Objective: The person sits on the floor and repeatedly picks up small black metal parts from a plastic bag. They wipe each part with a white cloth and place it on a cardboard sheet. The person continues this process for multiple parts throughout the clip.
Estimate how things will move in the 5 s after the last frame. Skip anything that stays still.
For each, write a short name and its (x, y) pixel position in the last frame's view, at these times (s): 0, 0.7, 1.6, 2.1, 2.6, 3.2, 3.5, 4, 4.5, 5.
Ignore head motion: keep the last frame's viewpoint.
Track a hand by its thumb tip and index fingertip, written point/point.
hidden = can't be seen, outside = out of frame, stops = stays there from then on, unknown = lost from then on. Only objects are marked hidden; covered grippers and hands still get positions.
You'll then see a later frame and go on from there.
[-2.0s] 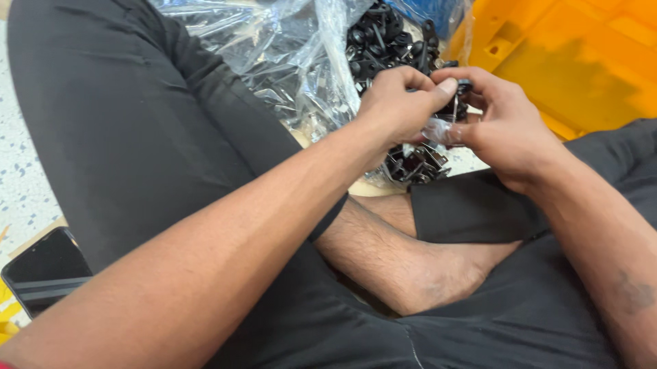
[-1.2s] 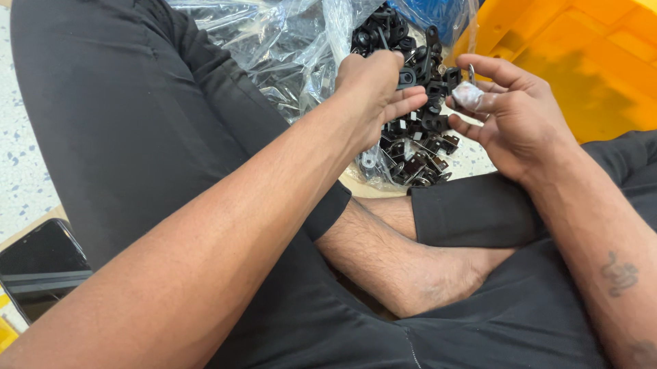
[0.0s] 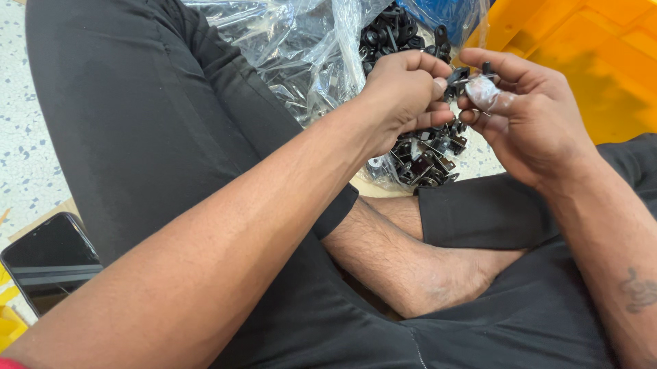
black metal bracket: (485, 74) (496, 56) (484, 70) (475, 107) (481, 68) (479, 57) (476, 101) (474, 86) (471, 107) (456, 126)
black plastic link with holes: (455, 81) (454, 60) (467, 74) (486, 74) (465, 93) (459, 63) (460, 114) (463, 103) (462, 107) (445, 125)
left hand: (443, 81)/(448, 73) (460, 73)/(450, 53) (474, 52)/(471, 60) (482, 71)/(467, 62) (481, 60)/(467, 80) (470, 46)/(472, 49) (470, 65)/(468, 87) (470, 55)/(468, 76) (473, 77)/(466, 81) (469, 93)/(457, 94)
right hand: (479, 89)/(466, 55) (501, 74)/(504, 47) (494, 84)/(491, 55) (491, 94)/(470, 92) (483, 79)/(485, 56) (492, 82)/(485, 64) (509, 74)/(502, 54) (495, 77)/(476, 66) (503, 69)/(488, 62) (487, 75)/(472, 78)

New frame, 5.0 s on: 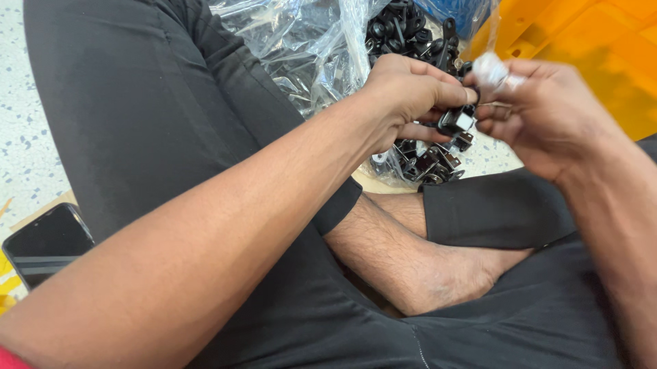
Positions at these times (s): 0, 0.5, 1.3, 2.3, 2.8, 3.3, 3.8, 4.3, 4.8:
black metal bracket: (460, 121) (474, 61) (453, 70) (466, 74) (471, 58) hidden hidden hidden hidden
black plastic link with holes: (449, 120) (458, 63) (441, 72) (454, 77) (457, 66) hidden hidden hidden hidden
black metal bracket: hidden hidden hidden hidden hidden hidden hidden (453, 114) (489, 78)
left hand: (474, 89)/(461, 89) (499, 66)/(480, 60) (469, 86)/(480, 59) (486, 98)/(490, 68) (493, 74)/(484, 57) outside/(400, 35) outside/(409, 47) (412, 28)/(421, 61) (477, 93)/(444, 62)
right hand: (492, 70)/(477, 74) (506, 74)/(491, 62) (484, 76)/(473, 66) (494, 66)/(483, 59) (530, 69)/(500, 79) outside (450, 115)/(458, 82) (454, 128)/(454, 113) (499, 79)/(494, 66)

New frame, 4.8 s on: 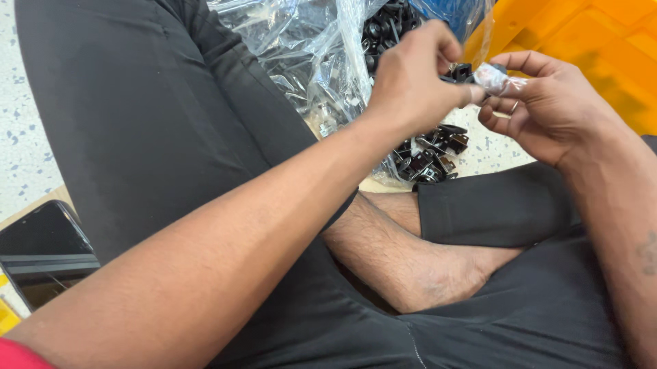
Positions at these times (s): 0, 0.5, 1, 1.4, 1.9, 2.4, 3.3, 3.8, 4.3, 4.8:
black metal bracket: (489, 74) (466, 74) (454, 89) (485, 51) (488, 59) (477, 92) (482, 55) (477, 86) (475, 80) (481, 93)
black plastic link with holes: (458, 75) (459, 64) (448, 64) (451, 61) (473, 37) (492, 56) (462, 69) (462, 92) (465, 96) (467, 103)
left hand: (478, 88)/(445, 56) (462, 73)/(445, 68) (449, 68)/(439, 73) (439, 60)/(433, 69) (479, 44)/(470, 44) (479, 69)/(475, 42) (481, 56)/(473, 52) (471, 43)/(461, 76) (469, 56)/(475, 67) (479, 67)/(476, 72)
right hand: (499, 75)/(494, 62) (482, 70)/(467, 66) (468, 80)/(455, 68) (478, 70)/(491, 35) (497, 80)/(502, 48) (496, 78)/(475, 71) (486, 64)/(495, 38) (500, 70)/(494, 56) (496, 67)/(483, 61) (498, 63)/(485, 56)

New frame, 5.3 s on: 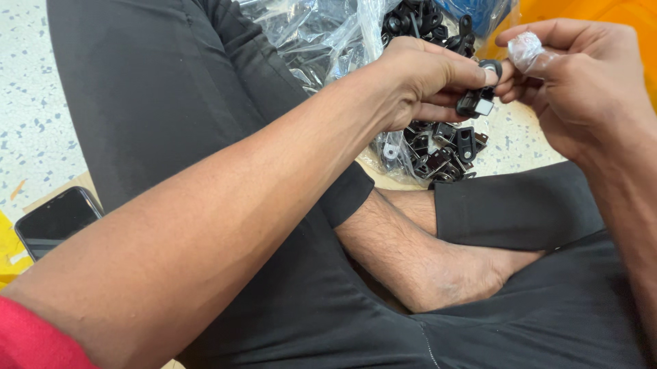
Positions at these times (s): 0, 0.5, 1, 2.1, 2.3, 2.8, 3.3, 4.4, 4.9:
black metal bracket: (481, 104) (484, 54) (463, 67) (495, 62) (491, 49) (498, 46) hidden hidden hidden
black plastic link with holes: (470, 100) (468, 58) (487, 78) (482, 64) (479, 56) (482, 54) hidden hidden hidden
black metal bracket: hidden hidden hidden hidden hidden hidden (472, 144) (463, 134) (500, 65)
left hand: (493, 77)/(483, 74) (514, 66)/(497, 58) (485, 81)/(487, 61) (506, 87)/(511, 65) (510, 66)/(511, 46) (519, 62)/(491, 43) outside/(439, 52) (465, 41)/(452, 67) (496, 80)/(469, 86)
right hand: (518, 41)/(508, 39) (521, 72)/(506, 60) (524, 62)/(510, 56) (517, 68)/(508, 50) (547, 41)/(523, 51) (539, 34)/(518, 32) (518, 78)/(521, 57) (470, 148)/(467, 132) (521, 74)/(503, 71)

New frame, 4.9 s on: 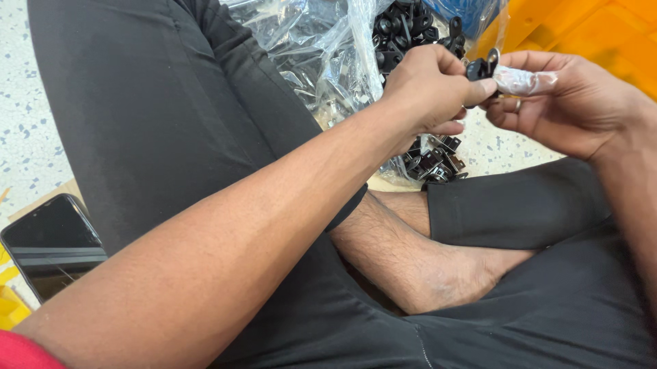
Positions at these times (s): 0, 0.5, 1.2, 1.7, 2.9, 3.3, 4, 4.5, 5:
black metal bracket: (491, 65) (502, 51) (488, 69) (500, 64) (498, 54) (500, 53) (505, 31) (495, 77) (503, 83)
black plastic link with holes: (475, 70) (459, 67) (463, 72) (474, 51) (482, 69) (481, 66) (483, 40) (482, 92) (488, 97)
left hand: (487, 80)/(460, 86) (434, 61)/(443, 61) (440, 70)/(447, 71) (482, 60)/(463, 56) (495, 26)/(481, 66) (502, 53)/(482, 49) (498, 29)/(499, 28) (491, 46)/(491, 58) (502, 52)/(498, 57)
right hand: (512, 73)/(494, 71) (540, 50)/(531, 36) (483, 92)/(493, 61) (489, 82)/(500, 52) (498, 71)/(512, 47) (513, 59)/(512, 41) (521, 65)/(516, 49) (542, 49)/(530, 41) (529, 51)/(514, 45)

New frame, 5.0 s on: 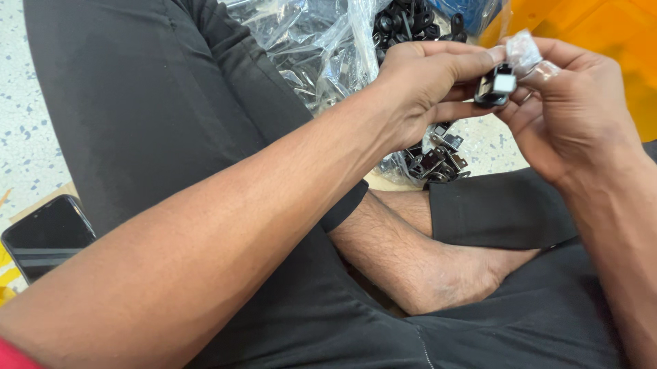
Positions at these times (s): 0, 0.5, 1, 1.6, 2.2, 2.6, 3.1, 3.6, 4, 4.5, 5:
black metal bracket: (500, 83) (487, 103) (472, 43) (464, 53) (482, 66) (495, 45) hidden hidden hidden hidden hidden
black plastic link with holes: (486, 96) (475, 102) (457, 46) (477, 74) (494, 91) (479, 54) hidden hidden hidden hidden hidden
left hand: (499, 53)/(495, 57) (502, 73)/(485, 68) (495, 59)/(485, 45) (477, 73)/(486, 49) (495, 90)/(501, 85) (511, 59)/(505, 34) (488, 26)/(445, 49) (445, 26)/(440, 45) (440, 44)/(434, 59) (452, 39)/(447, 56) (460, 37)/(451, 58)
right hand: (525, 51)/(510, 45) (521, 38)/(504, 36) (524, 55)/(506, 54) (502, 59)/(492, 49) (503, 51)/(494, 43) (559, 32)/(519, 46) outside (516, 113)/(506, 92) (466, 121)/(468, 97) (473, 111)/(463, 88) (471, 95)/(465, 101)

